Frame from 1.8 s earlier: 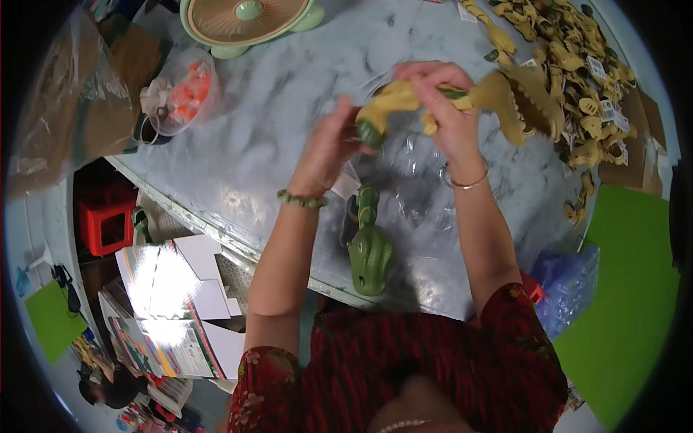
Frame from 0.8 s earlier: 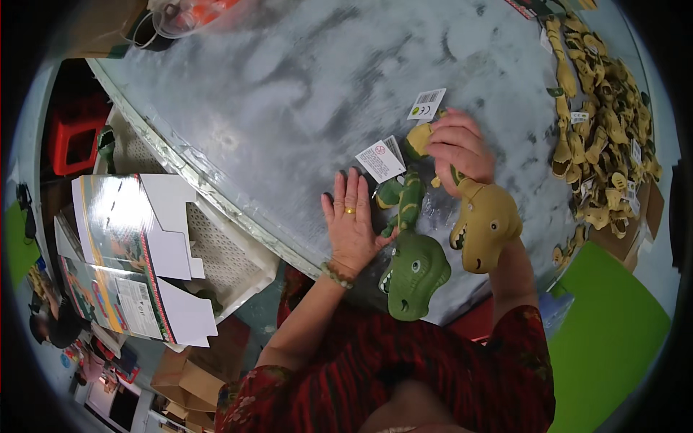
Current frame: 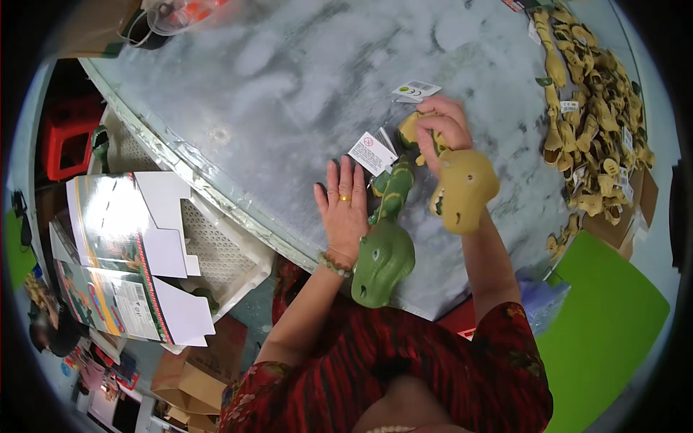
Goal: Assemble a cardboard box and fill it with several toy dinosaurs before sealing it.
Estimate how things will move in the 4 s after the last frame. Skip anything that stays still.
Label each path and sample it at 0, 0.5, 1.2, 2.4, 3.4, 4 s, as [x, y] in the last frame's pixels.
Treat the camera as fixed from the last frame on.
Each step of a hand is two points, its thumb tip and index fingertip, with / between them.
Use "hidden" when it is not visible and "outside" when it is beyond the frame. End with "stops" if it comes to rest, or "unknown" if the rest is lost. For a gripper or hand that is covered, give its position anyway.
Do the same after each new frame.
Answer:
yellow toy dinosaur with tag: [453, 173] [462, 187] [454, 155] [454, 178] stops
yellow toy dinosaur with tag: hidden hidden hidden hidden [507, 190] [516, 218]
left hand: [395, 214]/[354, 165] [390, 212]/[356, 164] [386, 206]/[356, 164] [378, 203]/[360, 169] [483, 224]/[471, 176] [467, 233]/[470, 207]
right hand: [418, 132]/[419, 124] [417, 140]/[428, 121] [420, 115]/[426, 103] [452, 163]/[487, 128] [532, 206]/[536, 203] [483, 251]/[491, 190]

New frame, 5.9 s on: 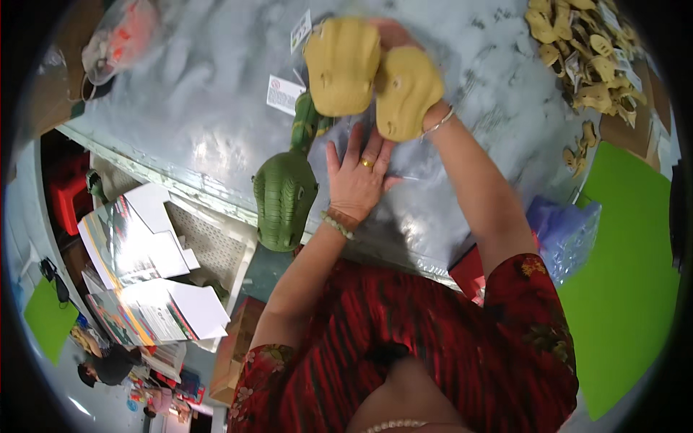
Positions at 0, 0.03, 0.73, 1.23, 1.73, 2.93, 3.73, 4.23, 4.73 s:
yellow toy dinosaur with tag: [405, 89] [407, 93] [408, 105] [403, 97] [406, 85] [402, 92] [415, 101] [422, 106] [427, 108]
left hand: [397, 179]/[389, 136] [398, 179]/[390, 137] [394, 182]/[382, 140] [391, 183]/[378, 151] [311, 197]/[316, 186] [362, 44]/[355, 40] [356, 45]/[357, 45] [364, 50]/[357, 53] [357, 58]/[363, 49]
right hand: [369, 46]/[366, 35] [368, 52]/[366, 38] [371, 58]/[384, 36] [372, 71]/[383, 50] [371, 69]/[380, 49] [368, 77]/[375, 57] [375, 83]/[377, 63] [375, 105]/[385, 78] [376, 102]/[386, 80]

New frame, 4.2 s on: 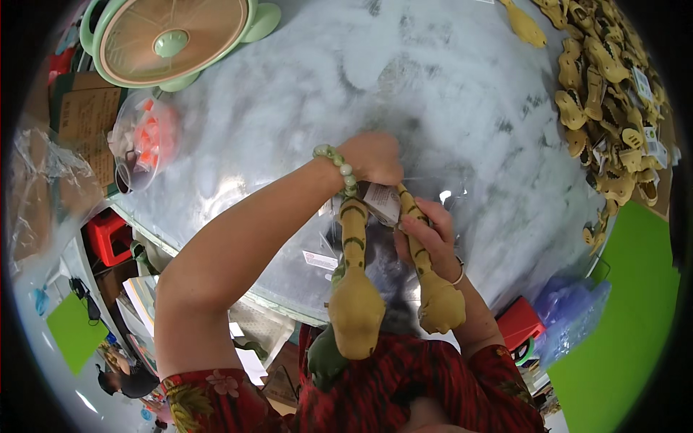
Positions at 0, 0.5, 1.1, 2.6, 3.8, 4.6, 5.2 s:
yellow toy dinosaur with tag: [429, 271] [435, 270] [415, 273] [406, 288] stops
yellow toy dinosaur with tag: hidden hidden hidden hidden [601, 259] [486, 334] [486, 354]
left hand: [386, 177]/[380, 174] [380, 184]/[385, 167] [374, 180]/[381, 166] [362, 320]/[360, 315] [434, 313]/[438, 301] [455, 364]/[477, 359] [450, 369]/[477, 369]
right hand: [395, 237]/[403, 220] [396, 234]/[403, 225] [387, 227]/[385, 218] [564, 136]/[580, 129] [587, 297]/[597, 242] [449, 287]/[501, 266] [470, 326]/[529, 321]

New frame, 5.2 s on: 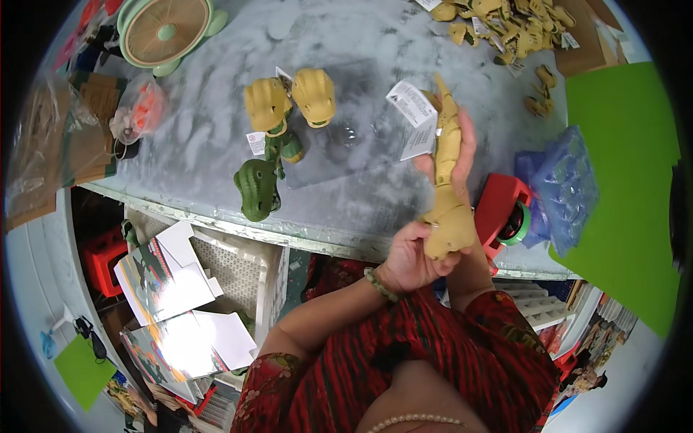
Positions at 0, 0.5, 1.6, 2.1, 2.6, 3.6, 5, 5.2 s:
yellow toy dinosaur with tag: [446, 179] [450, 172] [396, 62] [377, 95] [362, 77] [327, 66] [314, 62] [314, 62]
yellow toy dinosaur with tag: hidden hidden hidden hidden hidden hidden [485, 36] [516, 67]
left hand: [421, 222]/[455, 216] [408, 152]/[379, 121] [390, 174]/[378, 138] unknown
right hand: [408, 151]/[452, 108] [419, 151]/[429, 120] [354, 72]/[356, 54] [330, 73]/[331, 56] [330, 76]/[330, 63] [332, 88]/[336, 67] [502, 36]/[506, 32] [532, 78]/[537, 71]

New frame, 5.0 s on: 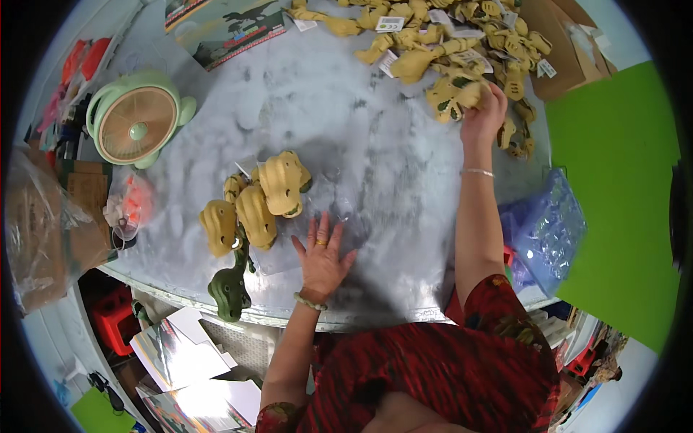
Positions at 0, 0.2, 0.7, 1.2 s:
yellow toy dinosaur with tag: [460, 92] [495, 128] [454, 171] [434, 227]
yellow toy dinosaur with tag: hidden hidden [377, 148] [361, 152]
left hand: [352, 253]/[340, 223] [359, 238]/[351, 218] [371, 206]/[374, 175] [355, 229]/[365, 209]
right hand: [478, 89]/[482, 82] [512, 139]/[518, 127] [522, 216]/[505, 180] [432, 210]/[418, 193]

